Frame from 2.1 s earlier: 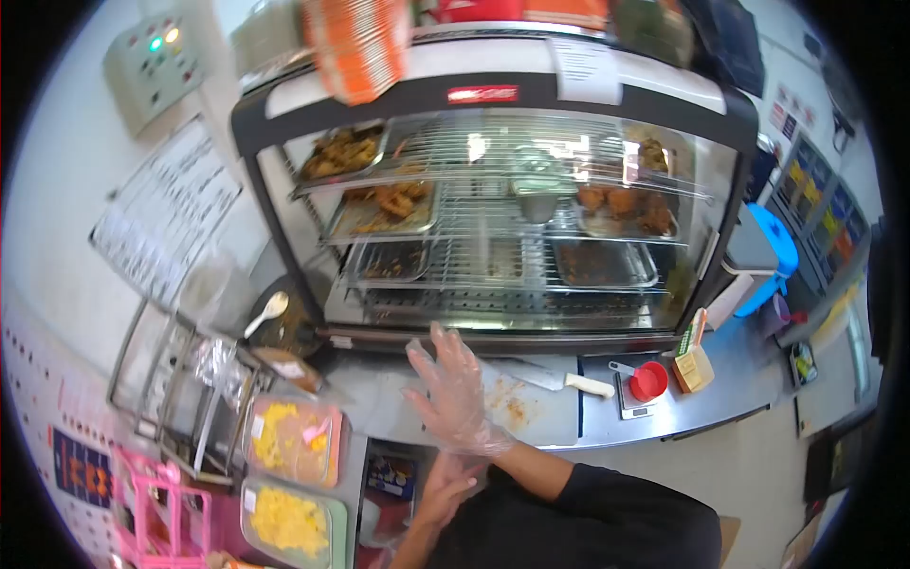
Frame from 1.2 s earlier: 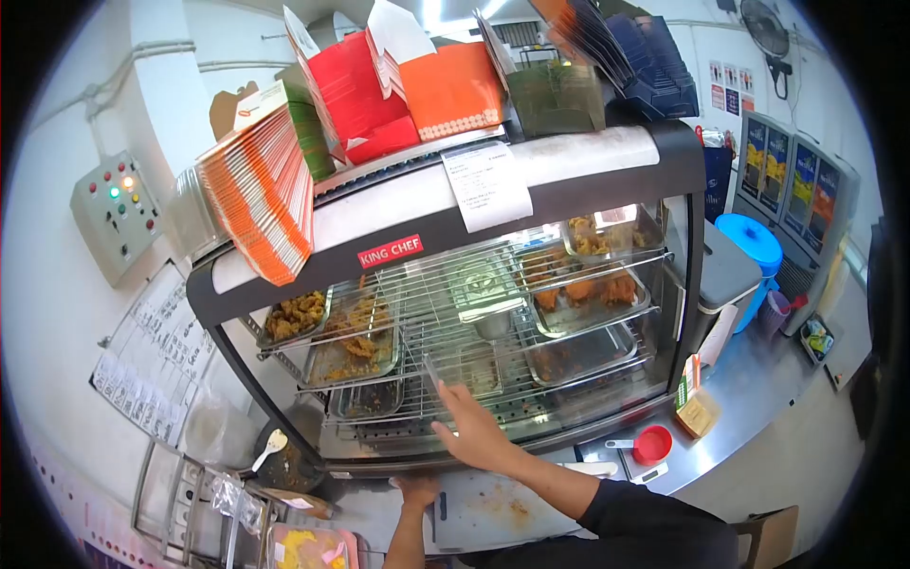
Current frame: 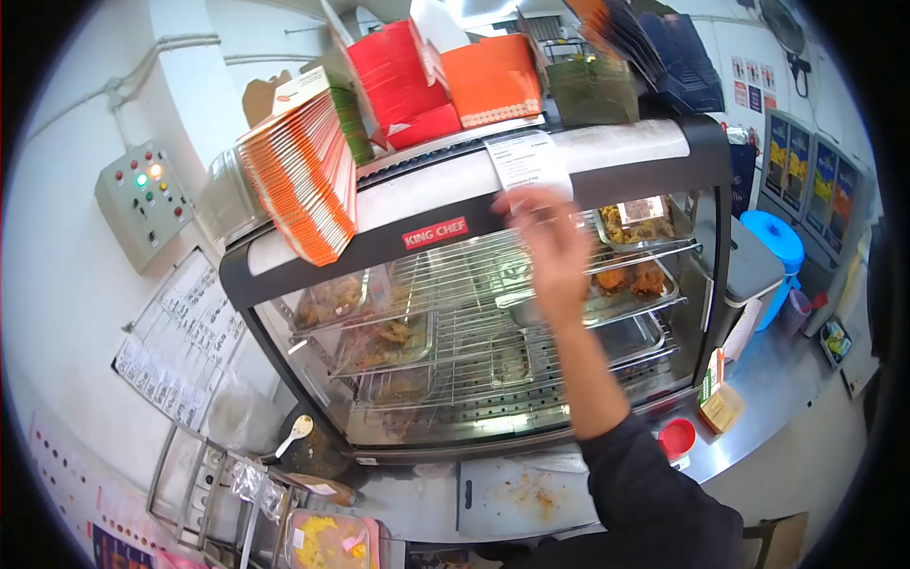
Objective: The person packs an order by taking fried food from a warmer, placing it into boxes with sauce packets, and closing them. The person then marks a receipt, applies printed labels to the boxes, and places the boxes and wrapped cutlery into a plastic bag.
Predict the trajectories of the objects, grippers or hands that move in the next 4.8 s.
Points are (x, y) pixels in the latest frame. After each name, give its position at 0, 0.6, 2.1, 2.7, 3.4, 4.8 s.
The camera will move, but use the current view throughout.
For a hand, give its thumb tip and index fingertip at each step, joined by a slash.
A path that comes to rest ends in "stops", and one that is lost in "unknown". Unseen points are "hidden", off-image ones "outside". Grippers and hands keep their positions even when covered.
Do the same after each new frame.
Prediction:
left hand: (472, 552)/(463, 544) outside unknown
right hand: (501, 229)/(496, 206) (545, 147)/(552, 117) outside outside outside outside

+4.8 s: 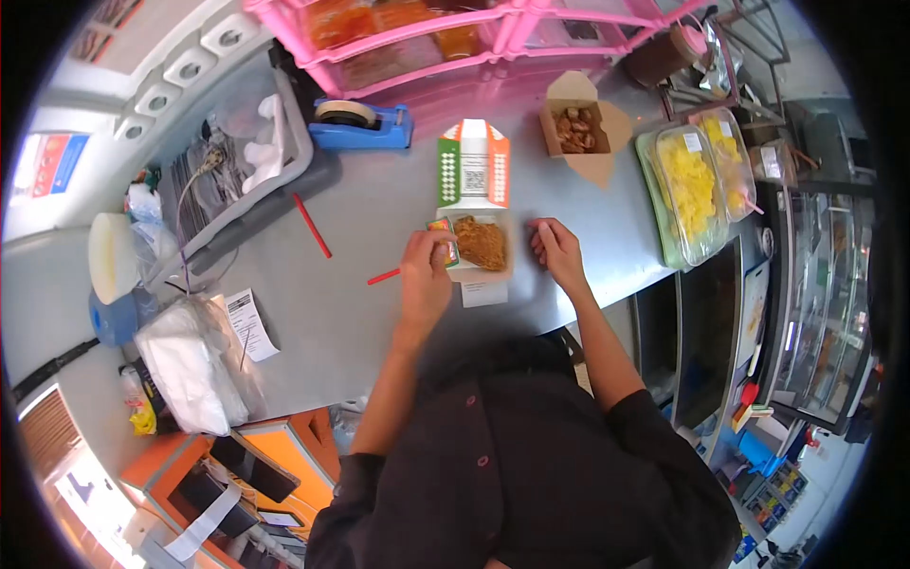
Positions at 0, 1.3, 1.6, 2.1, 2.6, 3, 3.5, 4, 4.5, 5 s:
white order receipt: (483, 287) (483, 287) (483, 287) (483, 287) (483, 287) (483, 287) (450, 235) (442, 223) stops
white printed box of fried chicken: (476, 230) (488, 237) (497, 252) (503, 255) (501, 223) (495, 218) (500, 190) (471, 179) (478, 182) (478, 182)
brown kraft takeaway box: (579, 129) (579, 129) (579, 129) (579, 129) (579, 129) (579, 129) (579, 129) (579, 129) (582, 134) (572, 237)
small sauce packet: (445, 242) (478, 253) hidden hidden hidden hidden hidden hidden hidden hidden
left hand: (441, 245)/(444, 235) (439, 220)/(436, 179) (444, 272)/(470, 244) (473, 279)/(482, 242) (486, 236)/(445, 196) (510, 257)/(494, 225) (477, 270)/(467, 247) (481, 266)/(470, 243) (492, 281)/(486, 266) (530, 238)/(529, 224)
right hand: (540, 223)/(529, 227) (500, 200)/(502, 157) (537, 254)/(507, 233) (553, 256)/(519, 241) (491, 238)/(485, 180) (490, 211)/(491, 167) (489, 222)/(482, 170) (469, 204)/(461, 155) (611, 144)/(604, 138) (625, 221)/(605, 212)

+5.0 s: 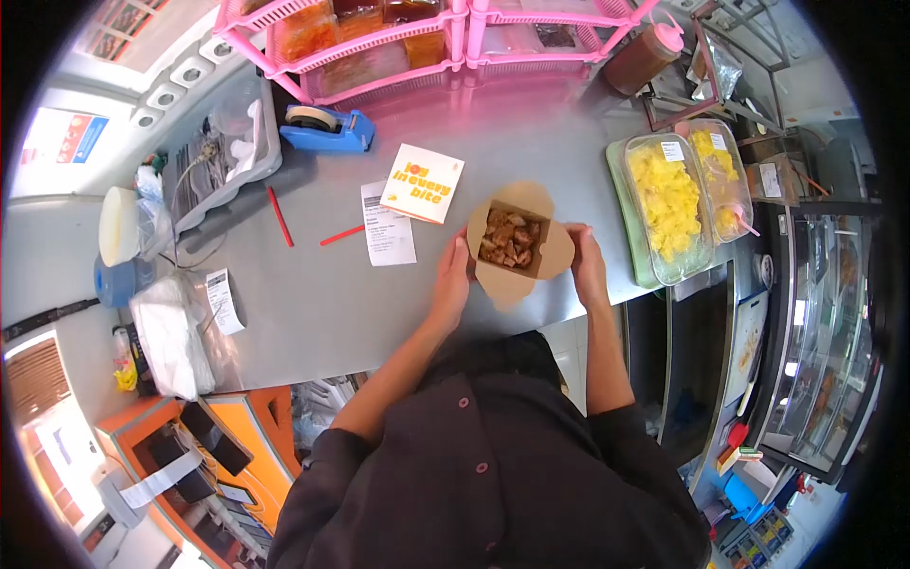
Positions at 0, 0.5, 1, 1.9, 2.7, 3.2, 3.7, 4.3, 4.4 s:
brown kraft takeaway box: (513, 242) (516, 252) (501, 255) (480, 252) (478, 255) (479, 256) (477, 255) (474, 251) (482, 248)
left hand: (463, 238)/(470, 226) (493, 242)/(484, 224) (474, 279)/(469, 243) (474, 260)/(461, 254) (469, 261)/(459, 256) (474, 260)/(467, 257) (477, 253)/(466, 255) (474, 247)/(458, 237) (435, 244)/(417, 231)
right hand: (577, 229)/(559, 219) (526, 248)/(539, 202) (521, 255)/(515, 225) (494, 260)/(480, 232) (492, 265)/(477, 235) (491, 266)/(476, 236) (492, 268)/(473, 241) (493, 254)/(479, 229) (497, 245)/(481, 222)

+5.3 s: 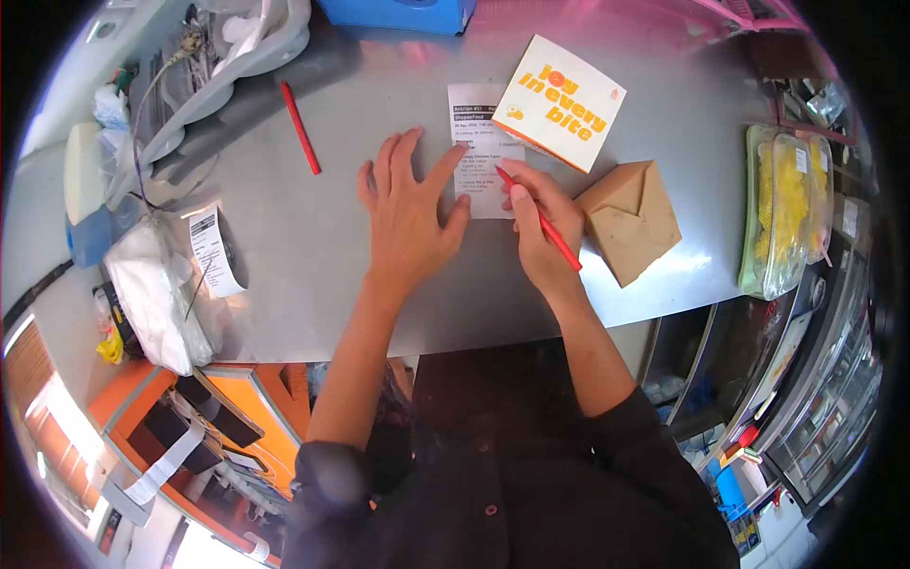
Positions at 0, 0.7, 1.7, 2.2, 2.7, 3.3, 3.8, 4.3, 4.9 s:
red pen: (539, 218) (528, 233) (468, 220) (441, 161) hidden hidden (441, 191) stops
white printed box of pastries: hidden hidden hidden (738, 460) (738, 460) (728, 473) (776, 419) (714, 286) (717, 261)
left hand: (459, 201)/(454, 156) (462, 198)/(457, 148) (466, 186)/(455, 143) (491, 194)/(467, 160) (688, 359)/(690, 341) (704, 382)/(710, 368) (732, 389)/(739, 373) (707, 297)/(697, 265) (718, 193)/(716, 151)
right hand: (511, 195)/(503, 180) (503, 193)/(505, 188) (480, 207)/(487, 179) (704, 398)/(719, 383) (731, 450)/(733, 458) (714, 471)/(712, 472) (745, 438)/(744, 441) (681, 346)/(688, 343) (752, 224)/(764, 198)

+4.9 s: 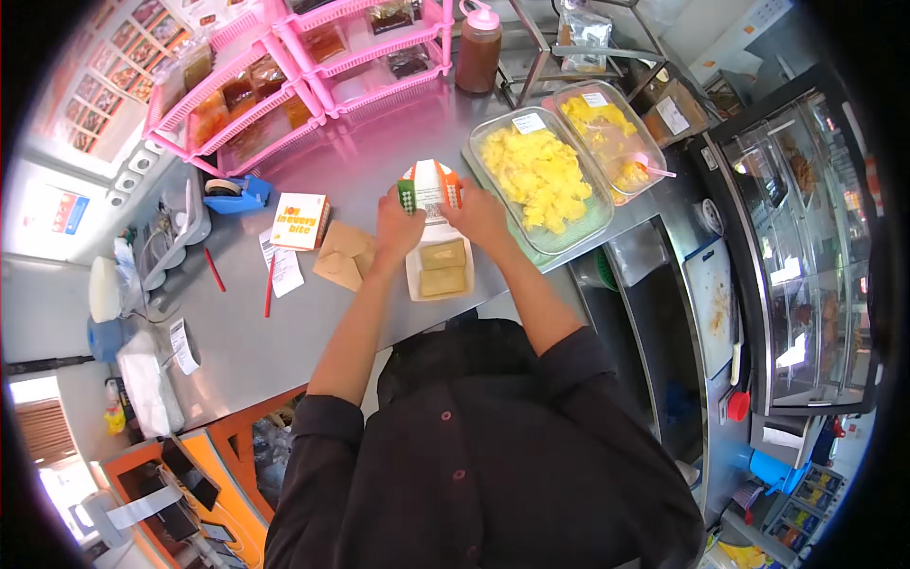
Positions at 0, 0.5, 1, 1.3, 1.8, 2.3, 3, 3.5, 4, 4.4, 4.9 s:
white printed box of pastries: (438, 253) (442, 261) (434, 253) (422, 233) (396, 233) (269, 213) (286, 216) stops
clear plastic bag: hidden hidden hidden hidden hidden hidden (138, 388) (139, 385) (119, 398) (91, 420) (132, 375)
left hand: (413, 210)/(397, 186) (410, 287)/(414, 253) (430, 262)/(391, 227) (438, 274)/(410, 242) (410, 270)/(375, 230) (276, 342)/(253, 328) (148, 401)/(146, 397) (141, 394)/(141, 393) (92, 407)/(98, 408) (63, 435)/(65, 432) (130, 394)/(127, 383)
right hand: (443, 208)/(463, 183) (489, 262)/(467, 251) (423, 260)/(415, 218) (409, 226)/(409, 199) (378, 230)/(376, 199) (267, 247)/(233, 201) (208, 285)/(196, 264) (216, 304)/(204, 291) (188, 333)/(180, 326) (186, 360)/(178, 354) (154, 383)/(157, 379)

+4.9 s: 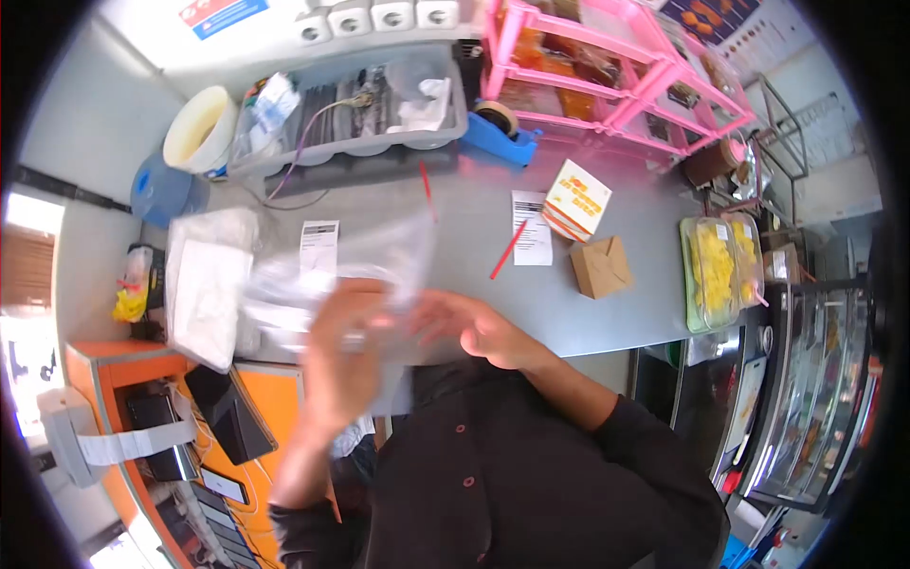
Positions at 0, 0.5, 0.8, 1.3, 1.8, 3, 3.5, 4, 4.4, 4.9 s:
clear plastic bag: (346, 284) (452, 313) (470, 294) (420, 296) (440, 289) stops
small white printed label: hidden hidden hidden (180, 429) (180, 429) (183, 439) (238, 378) (523, 285) (578, 267) (586, 266)
strip of printed labels: (135, 444) (135, 444) (135, 444) (135, 444) (135, 444) (124, 433) (164, 438) stops
left hand: (361, 323)/(363, 301) (450, 331)/(433, 295) (456, 303)/(437, 269) (348, 403)/(325, 396) (166, 455)/(152, 461) (164, 480)/(153, 477) (213, 408)/(204, 388) (521, 309)/(513, 267) (601, 309)/(611, 287) (592, 312)/(601, 291)
right hand: (448, 324)/(417, 312) (540, 280)/(539, 264) (563, 225)/(564, 206) (464, 330)/(442, 312) (245, 433)/(226, 420) (124, 464)/(120, 462) (243, 448)/(227, 443) (570, 305)/(571, 300) (622, 268)/(622, 270) (624, 257)/(645, 235)

